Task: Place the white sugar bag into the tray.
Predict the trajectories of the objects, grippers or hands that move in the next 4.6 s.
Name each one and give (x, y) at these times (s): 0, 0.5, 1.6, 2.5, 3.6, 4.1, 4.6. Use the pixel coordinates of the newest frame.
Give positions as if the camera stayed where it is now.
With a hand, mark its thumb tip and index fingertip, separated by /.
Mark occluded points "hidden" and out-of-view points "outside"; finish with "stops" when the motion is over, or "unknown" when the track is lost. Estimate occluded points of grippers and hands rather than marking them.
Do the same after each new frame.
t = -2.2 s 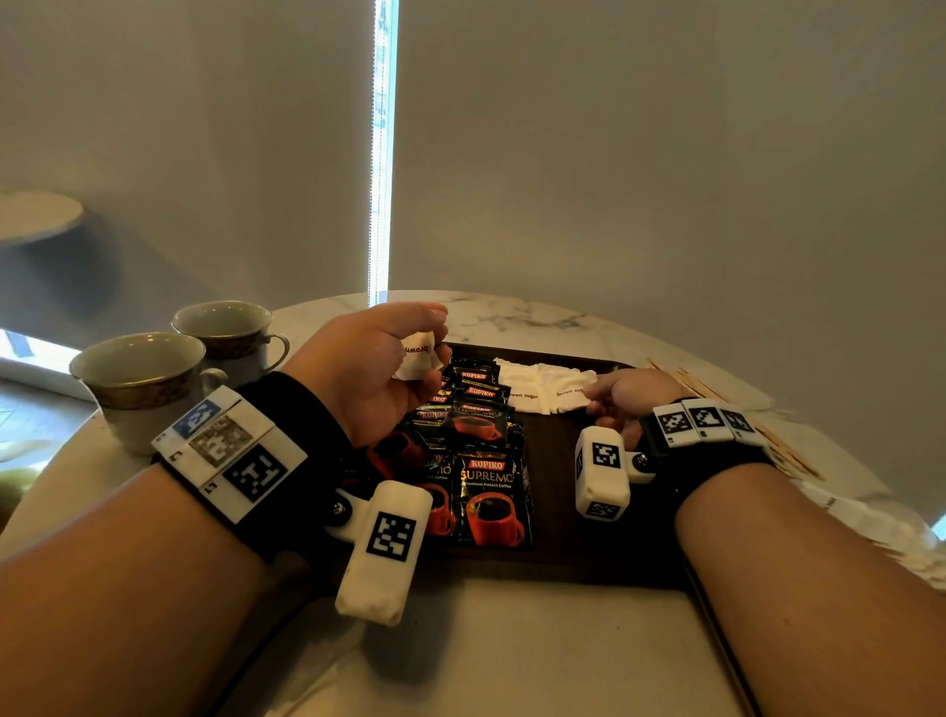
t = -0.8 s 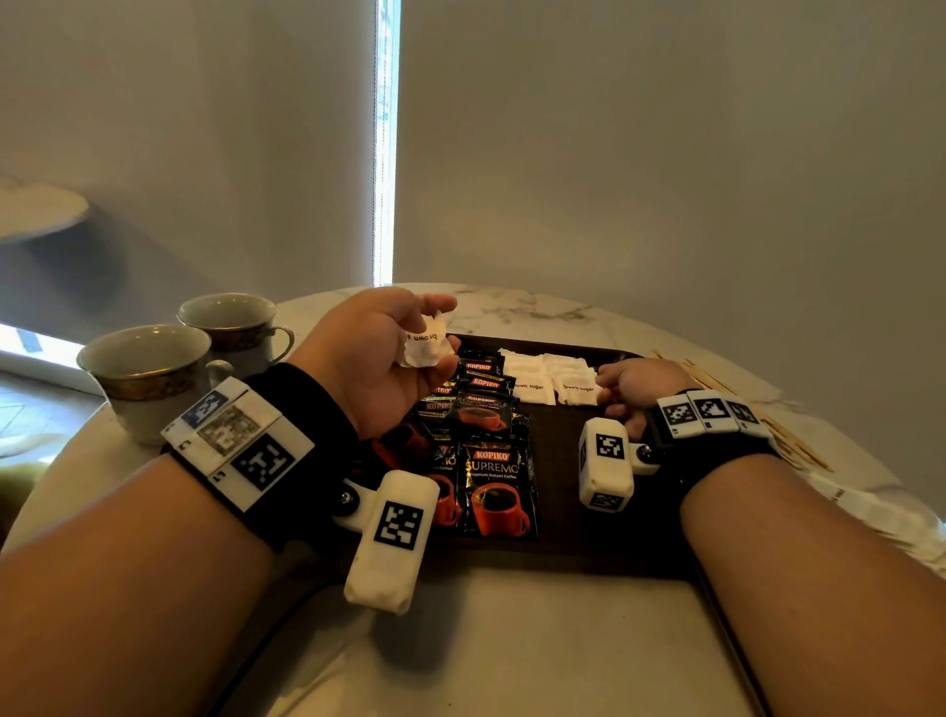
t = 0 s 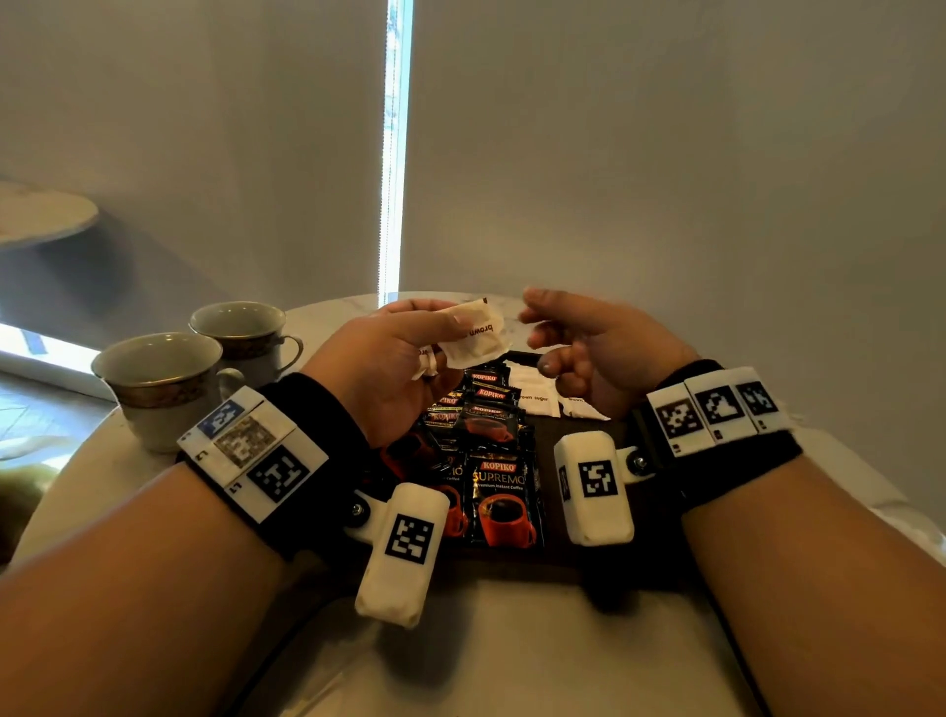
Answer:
white sugar packet: (475, 333) (495, 333) (564, 331) (546, 397) (541, 404) stops
white sugar packet: (427, 364) (433, 372) (420, 356) (415, 355) (417, 356) (417, 357) (434, 343)
left hand: (477, 321)/(471, 313) (472, 342)/(474, 329) (447, 326)/(456, 318) (425, 342)/(452, 320) (427, 343)/(456, 319) (428, 342)/(458, 320) (424, 320)/(471, 306)
right hand: (522, 294)/(523, 320) (514, 316)/(507, 313) (578, 341)/(571, 342) (564, 400)/(560, 401) (563, 384)/(560, 391) (554, 376)/(548, 401) (559, 353)/(557, 357)

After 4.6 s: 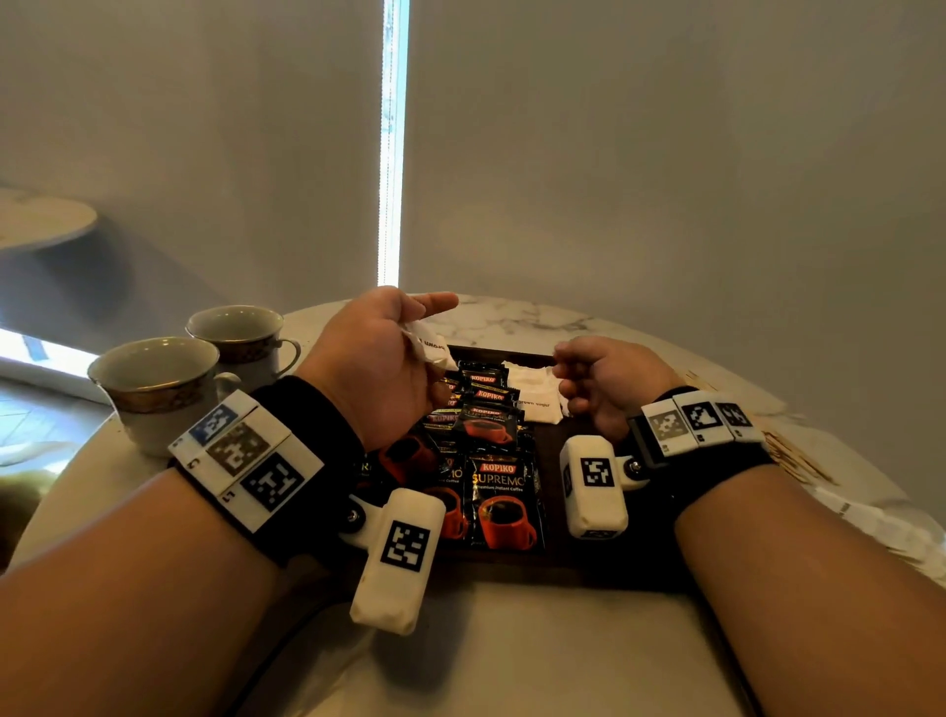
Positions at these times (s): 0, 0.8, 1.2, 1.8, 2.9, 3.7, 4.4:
white sugar packet: (430, 344) (482, 330) (495, 319) (499, 324) (585, 400) (585, 402) (583, 412)
left hand: (420, 321)/(467, 307) (459, 304)/(456, 312) (383, 243)/(448, 304) (467, 307)/(467, 308) (449, 305)/(457, 314) stops
right hand: (557, 354)/(555, 357) (488, 345)/(491, 330) (495, 319)/(487, 305) (511, 313)/(516, 310) (595, 387)/(591, 397) (596, 390)/(600, 399) (592, 370)/(581, 384)

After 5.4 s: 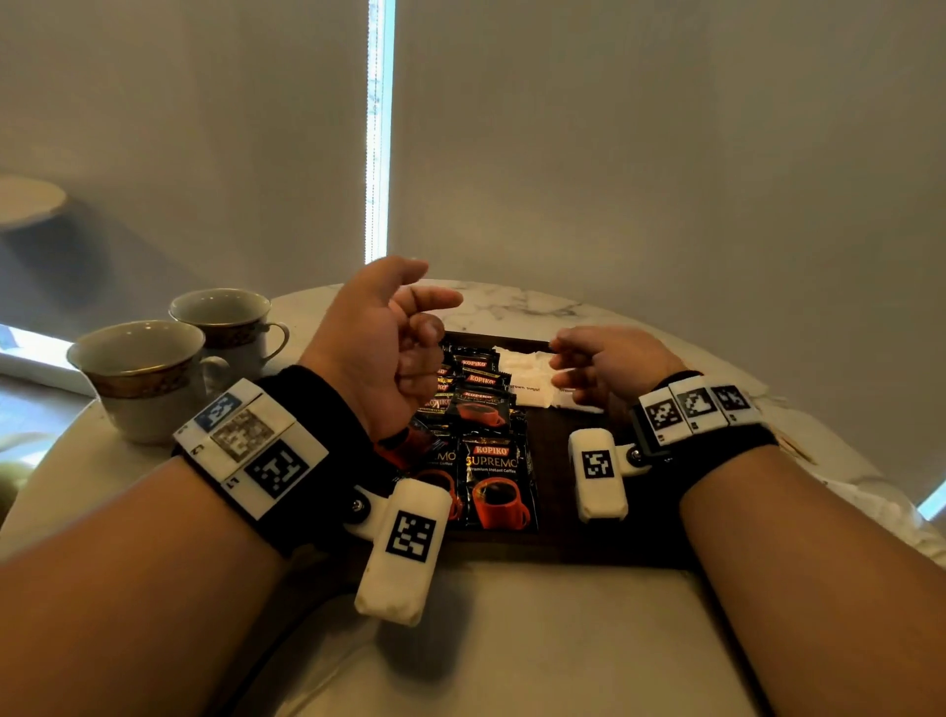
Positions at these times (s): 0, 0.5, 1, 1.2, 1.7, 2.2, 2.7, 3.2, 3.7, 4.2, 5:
bunch of white sugar packets: (884, 514) (884, 514) (884, 514) (870, 534) (856, 530) (860, 513) (599, 354) (497, 373) (532, 412) (533, 383) (536, 371)
left hand: (427, 270)/(458, 299) (426, 251)/(494, 299) (485, 293)/(536, 336) (481, 295)/(532, 336) (479, 292)/(533, 334) (479, 294)/(531, 341) (544, 308)/(563, 375) (500, 323)/(535, 345) (559, 374)/(590, 383) (529, 344)/(583, 375) (518, 389)/(582, 378)
right hand: (559, 332)/(550, 350) (716, 392)/(716, 396) (893, 559)/(825, 491) (881, 613)/(826, 496) (868, 555)/(835, 503) (861, 509)/(866, 514) (592, 361)/(586, 362) (475, 392)/(469, 340) (501, 462)/(526, 330) (495, 427)/(499, 365) (501, 427)/(506, 342)

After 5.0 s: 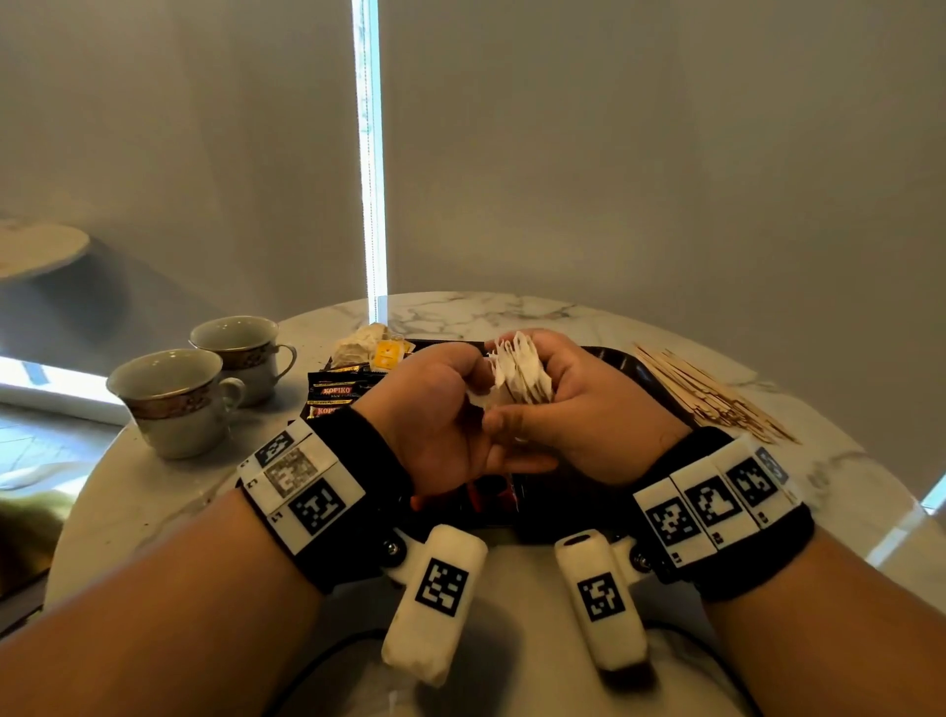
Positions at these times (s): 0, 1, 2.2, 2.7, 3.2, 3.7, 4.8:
bunch of white sugar packets: (516, 371) (512, 378) (462, 354) (460, 357) (486, 370) (489, 379) (488, 389)
white sugar packet: hidden hidden (476, 342) (474, 345) (503, 350) (517, 349) (525, 355)
left hand: (498, 387)/(558, 375) (518, 382)/(550, 361) (456, 338)/(474, 323) (455, 341)/(474, 324) (487, 343)/(501, 329) (505, 354)/(508, 326) (509, 351)/(501, 349)
right hand: (484, 422)/(486, 347) (480, 421)/(484, 352) (602, 350)/(593, 400) (589, 399)/(579, 372) (533, 338)/(525, 360) (525, 363)/(532, 364) (537, 349)/(528, 344)

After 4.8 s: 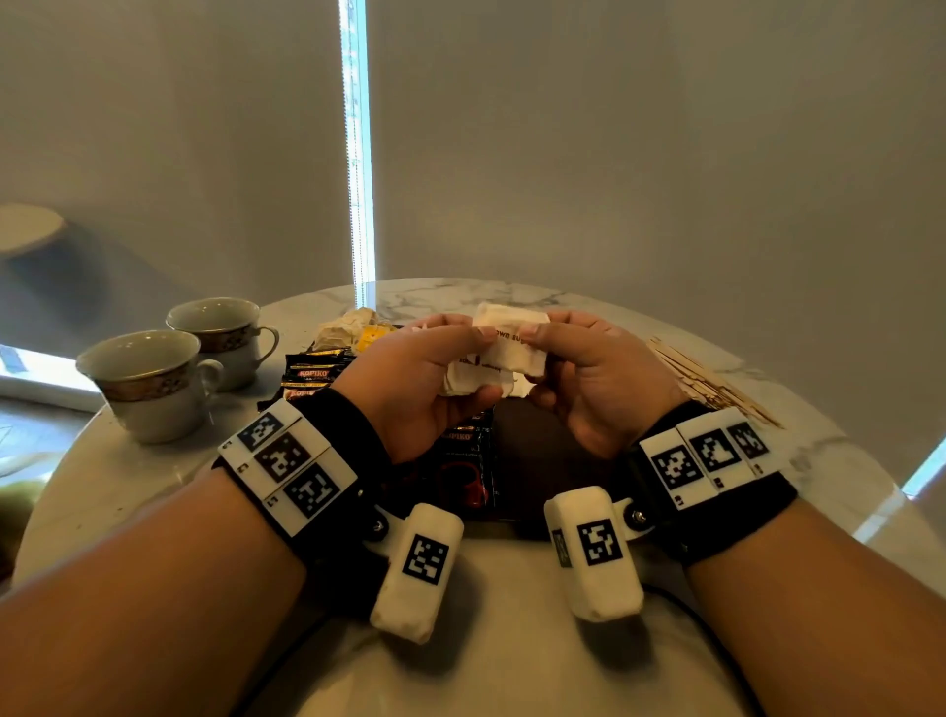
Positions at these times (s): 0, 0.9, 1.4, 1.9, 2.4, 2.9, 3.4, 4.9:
bunch of white sugar packets: (473, 373) (446, 337) (441, 334) (441, 336) (440, 338) (451, 348) (468, 356) (468, 369)
white sugar packet: (511, 339) (529, 384) (510, 383) (511, 390) stops
white sugar packet: hidden (447, 328) (439, 324) (440, 328) (441, 331) (460, 339) (493, 332) (522, 333)
left hand: (495, 334)/(487, 332) (454, 302)/(460, 306) (445, 299)/(452, 299) (445, 302)/(454, 303) (442, 314)/(453, 307) (453, 327)/(470, 312) (469, 339)/(481, 309) (487, 338)/(482, 330)
right hand: (523, 333)/(515, 327) (546, 400)/(538, 400) (528, 395)/(522, 397) (528, 397)/(530, 405) (530, 374)/(511, 396) (532, 374)/(512, 398) (526, 330)/(508, 350) (536, 342)/(530, 333)

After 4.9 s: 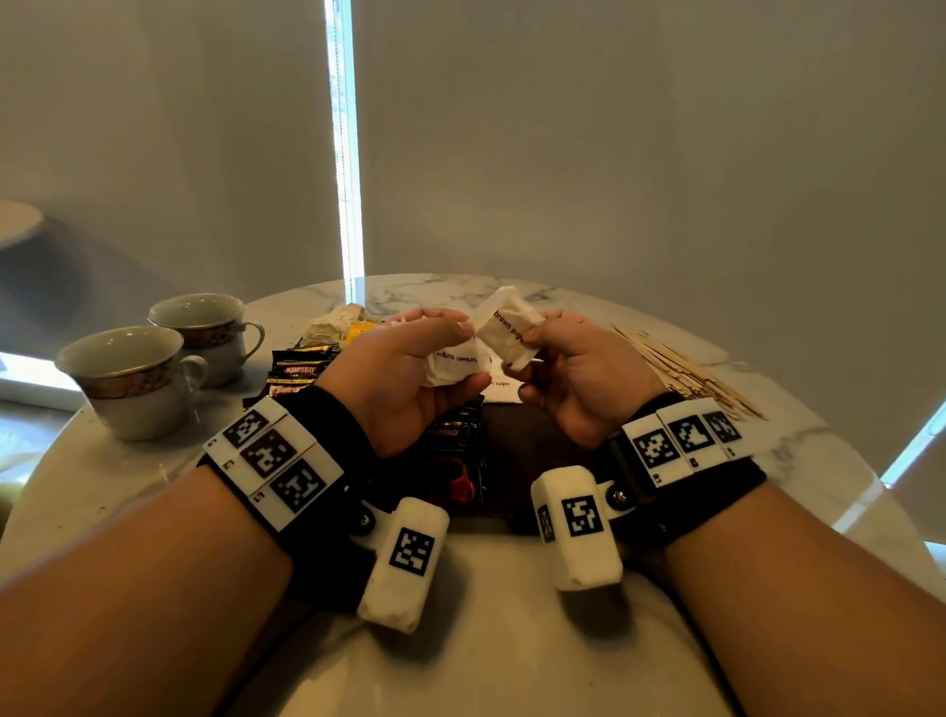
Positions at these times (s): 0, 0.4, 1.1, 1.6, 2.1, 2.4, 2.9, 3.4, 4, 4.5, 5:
bunch of white sugar packets: (455, 362) (445, 346) (444, 348) (446, 349) (446, 351) (445, 348) (451, 344) (458, 356) (460, 372) (452, 360) (438, 350)
white sugar packet: (508, 327) (581, 350) (551, 380) (547, 382) (548, 383) (550, 385) (551, 387) hidden hidden hidden hidden
white sugar packet: hidden hidden hidden hidden hidden hidden (462, 335) (482, 333) (516, 352) (502, 322) (526, 372)
left hand: (473, 331)/(469, 324) (446, 338)/(456, 311) (449, 340)/(457, 312) (449, 340)/(459, 313) (449, 341)/(459, 312) (450, 336)/(461, 308) (459, 327)/(465, 310) (475, 322)/(469, 319) (495, 325)/(488, 334) (468, 313)/(470, 316) (456, 303)/(455, 307)
right hand: (523, 335)/(517, 326) (589, 360)/(585, 359) (579, 388)/(571, 375) (576, 385)/(559, 372) (568, 385)/(560, 377) (568, 378)/(566, 380) (579, 316)/(575, 327) (495, 346)/(500, 349) (512, 313)/(502, 303) (505, 344)/(489, 336) (547, 372)/(533, 381)

